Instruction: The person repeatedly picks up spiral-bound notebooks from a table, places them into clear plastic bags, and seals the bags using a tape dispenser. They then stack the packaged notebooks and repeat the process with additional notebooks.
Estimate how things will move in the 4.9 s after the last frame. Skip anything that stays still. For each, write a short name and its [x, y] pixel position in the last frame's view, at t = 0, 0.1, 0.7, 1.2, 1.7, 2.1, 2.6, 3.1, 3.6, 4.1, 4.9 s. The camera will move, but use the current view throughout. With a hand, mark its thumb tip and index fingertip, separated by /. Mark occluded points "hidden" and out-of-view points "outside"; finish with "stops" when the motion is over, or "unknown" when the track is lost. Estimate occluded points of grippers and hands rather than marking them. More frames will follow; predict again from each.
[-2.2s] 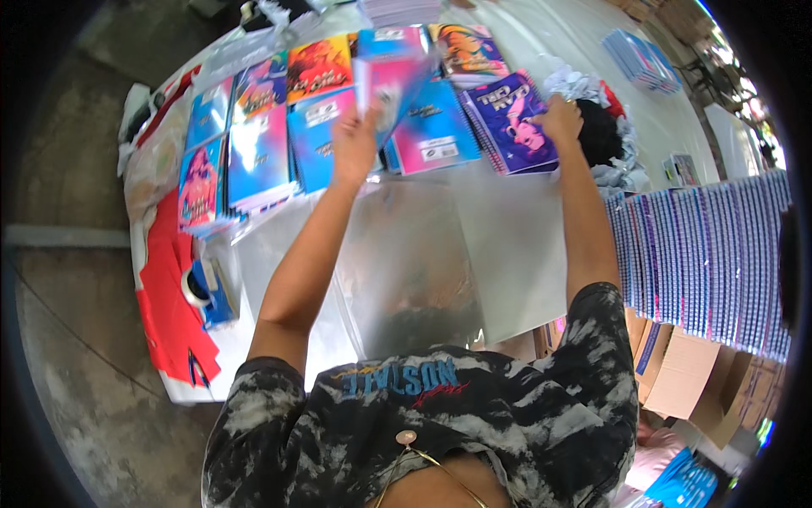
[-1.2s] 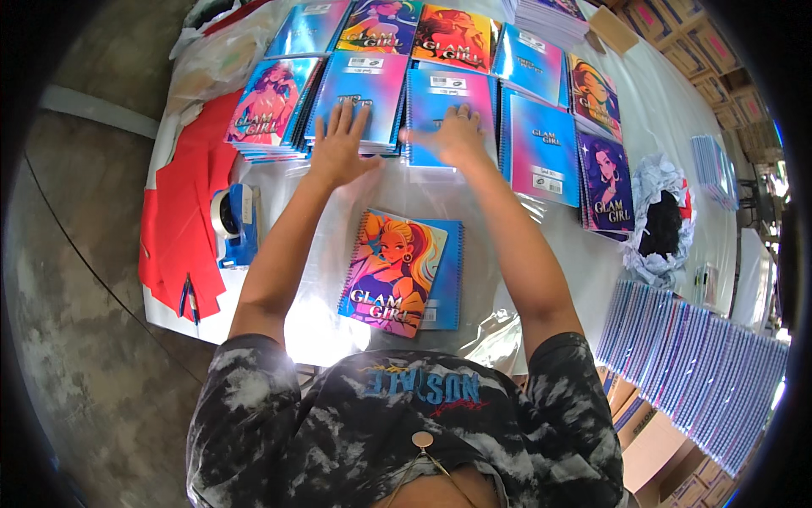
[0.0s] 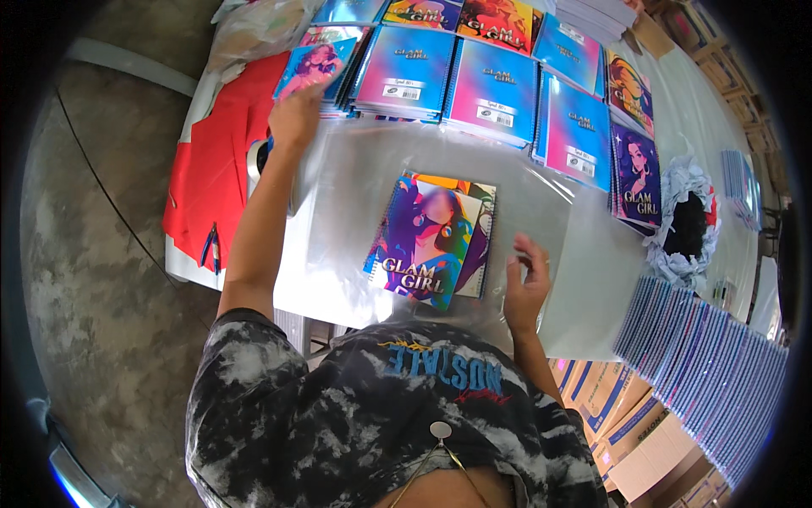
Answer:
pink-girl spiral notebook: [317, 63] [307, 74] [435, 248] [435, 248] [435, 248] hidden hidden hidden hidden hidden hidden
blue and pastel spiral notebook: [349, 10] [349, 10] [349, 10] outside [426, 225] [392, 215] [392, 215] hidden hidden hidden hidden
red and yellow spiral notebook: [496, 20] [496, 20] [496, 20] [504, 26] [509, 158] [445, 229] [445, 229] hidden hidden hidden hidden
purple and yellow spiral notebook: [422, 13] [422, 13] [422, 13] [422, 13] [422, 13] [423, 2] outside [387, 259] hidden hidden hidden
blue and violet spiral notebook: [568, 53] [568, 53] [568, 53] [568, 53] [568, 53] [568, 53] [572, 31] [447, 243] [468, 242] [468, 242] hidden
orange and blue spiral notebook: [629, 91] [629, 91] [629, 91] [629, 91] [629, 91] [629, 91] [629, 91] [629, 91] [633, 100] [407, 254] hidden
left hand: [314, 99]/[312, 89] [292, 86]/[293, 78] [377, 54]/[383, 32] outside [372, 216]/[404, 207] [404, 19]/[377, 4] outside [368, 245]/[350, 252] [422, 265]/[407, 217] [381, 221]/[374, 214] [387, 307]/[378, 206]
right hand: [513, 259]/[519, 237] [530, 249]/[536, 230] [546, 57]/[548, 48] [459, 28]/[491, 16] [513, 157]/[503, 120] [542, 77]/[541, 60] [606, 55]/[607, 44] [486, 279]/[498, 265] [653, 124]/[658, 134] [506, 231]/[527, 212] [453, 338]/[512, 253]

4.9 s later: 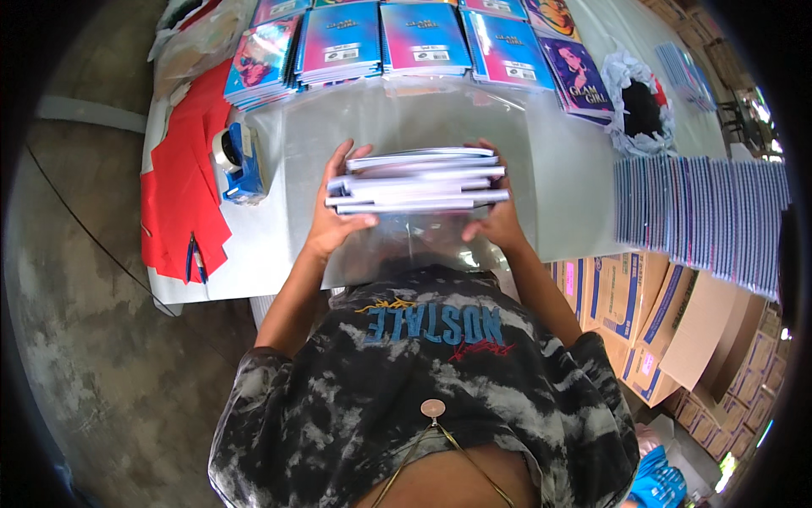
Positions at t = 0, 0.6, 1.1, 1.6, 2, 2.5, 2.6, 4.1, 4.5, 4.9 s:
bundle of spiral notebooks: [416, 182] [422, 175] [408, 150] [402, 157] [402, 157] [402, 157] [402, 157] [406, 173] [407, 172] [410, 166]
clear plastic wrapping sheet: [409, 190] [409, 190] [409, 190] [409, 190] [417, 176] [409, 181] [408, 183] [408, 181] [406, 183] [414, 176]
left hand: [382, 224]/[348, 141] [394, 211]/[374, 170] [392, 192]/[373, 174] [342, 154]/[326, 169] [330, 154]/[319, 147] [336, 168]/[328, 181] [336, 164]/[329, 177] [422, 87]/[420, 83] [390, 162]/[377, 131] [404, 180]/[383, 140]
right hand: [456, 238]/[483, 145] [462, 213]/[475, 142] [421, 184]/[444, 159] [482, 162]/[495, 167] [508, 175]/[516, 165] [505, 160]/[500, 165] [501, 161]/[496, 169] [394, 177]/[403, 182] [407, 163]/[401, 169] [398, 172]/[406, 177]

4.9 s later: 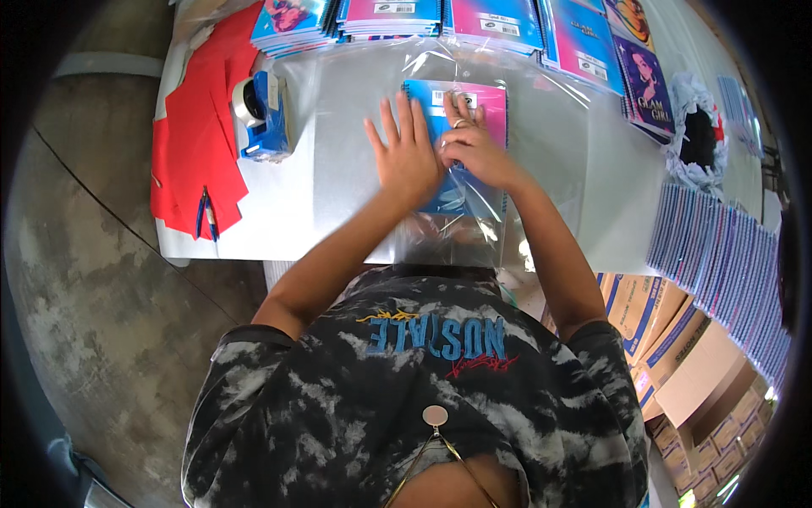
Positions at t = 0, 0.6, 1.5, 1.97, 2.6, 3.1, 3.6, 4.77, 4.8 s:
bundle of spiral notebooks: [454, 146] [453, 147] [443, 146] [448, 130] [443, 125] [449, 119] [461, 122] [451, 125] [448, 126]
clear plastic wrapping sheet: [454, 152] [452, 156] [443, 156] [449, 147] [443, 142] [452, 132] [461, 134] [441, 146] [438, 147]
left hand: [445, 159]/[428, 112] [254, 132]/[263, 137] [383, 115]/[368, 104] [394, 115]/[400, 89] [272, 94]/[252, 47] [448, 149]/[449, 120] [442, 82]/[398, 18] [257, 179]/[265, 182] [264, 187]/[269, 191]
right hand: [442, 152]/[449, 157] [440, 156]/[432, 116] [462, 118]/[510, 71] [467, 154]/[526, 93] [471, 121]/[528, 85] [494, 98]/[525, 77] [451, 152]/[453, 114] [459, 145]/[461, 153] [458, 144]/[459, 153]

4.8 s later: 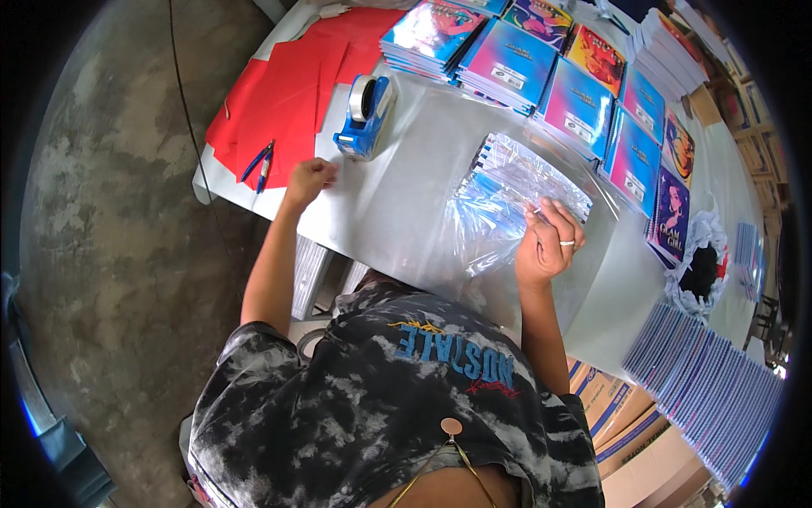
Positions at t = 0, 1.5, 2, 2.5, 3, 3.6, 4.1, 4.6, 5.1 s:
bundle of spiral notebooks: [527, 190] [521, 179] [514, 167] [521, 167] [514, 162] [518, 161] [511, 164] [514, 161] [500, 162]
clear plastic wrapping sheet: [514, 203] [525, 174] [515, 165] [523, 161] [518, 153] [518, 161] [511, 164] [514, 161] [500, 162]
left hand: [333, 166]/[335, 172] [535, 102]/[514, 97] [470, 158]/[464, 124] [506, 173]/[519, 143] [529, 120]/[542, 108] [500, 184]/[521, 183] [349, 121]/[354, 136] [406, 109]/[430, 137] [470, 192]/[443, 195]
right hand: [526, 208]/[527, 214] [606, 141]/[589, 147] [491, 184]/[506, 151] [557, 200]/[594, 183] [506, 185]/[512, 155] [524, 185]/[535, 171] [518, 184]/[520, 192] [520, 186]/[520, 194] [501, 195]/[514, 146]

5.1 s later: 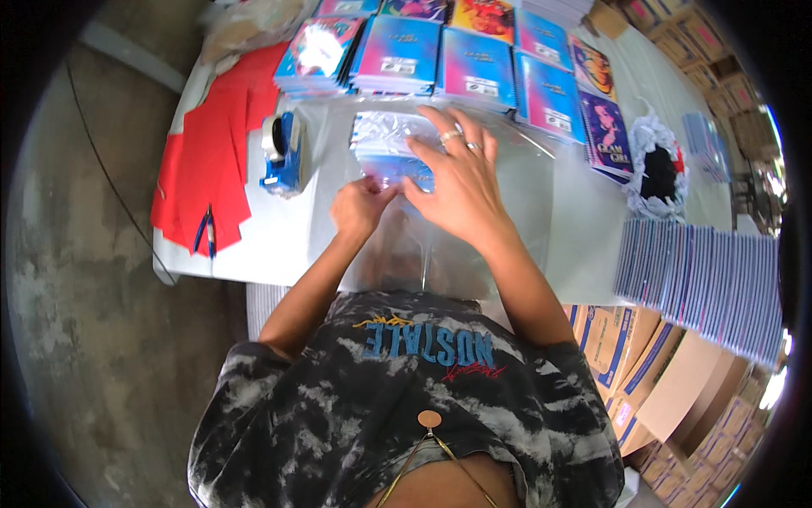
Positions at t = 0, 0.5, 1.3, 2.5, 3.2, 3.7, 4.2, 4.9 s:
bundle of spiral notebooks: [412, 150] [557, 202] hidden hidden hidden hidden hidden hidden
clear plastic wrapping sheet: [412, 150] [566, 204] hidden hidden hidden hidden hidden hidden
tall stack of wrapped notebooks: [700, 282] [700, 282] [700, 282] [732, 306] [720, 275] [741, 263] [737, 256] [754, 250]
left hand: [398, 188]/[375, 201] [426, 205]/[457, 134] unknown
right hand: [420, 180]/[413, 129] [588, 280]/[646, 206] unknown

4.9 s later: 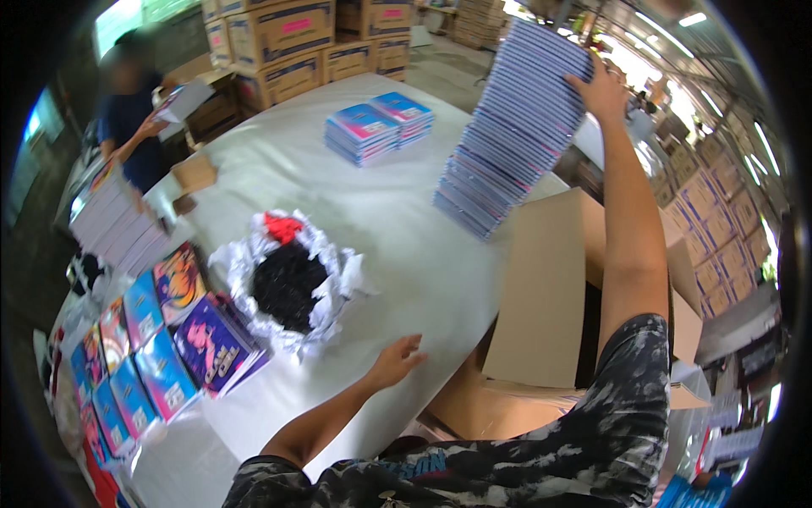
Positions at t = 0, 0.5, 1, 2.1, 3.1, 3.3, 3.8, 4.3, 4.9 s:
tall stack of wrapped notebooks: [514, 127] [505, 136] [471, 183] stops
orange ponytail-girl spiral notebook: [165, 375] [165, 375] [165, 375] [163, 376] [187, 497] [154, 484] stops
dark purple spiral notebook: [216, 345] [216, 345] [216, 345] [209, 344] [163, 459] stops
purple and teal spiral notebook: hidden hidden [108, 423] [108, 423] [108, 423] [107, 426] outside outside hidden
yellow-green spiral notebook: hidden hidden [130, 404] [130, 404] [130, 404] [135, 396] [120, 393] [174, 502] [193, 494]
pink-girl spiral notebook: hidden hidden [94, 443] [94, 443] [94, 443] [94, 443] [94, 443] [97, 438] outside
left hand: [422, 355]/[416, 336] [266, 467]/[257, 456] outside [187, 398]/[172, 381] outside [130, 453]/[115, 440] [137, 480]/[128, 467] [108, 441]/[100, 439] [159, 507]/[160, 497]
right hand: [567, 77]/[589, 50] [489, 76]/[501, 42] [262, 495]/[254, 468] [222, 368]/[223, 351] [161, 442]/[163, 429] [143, 396]/[146, 369] [117, 388]/[118, 373] [164, 490]/[158, 493] [203, 503]/[196, 507]

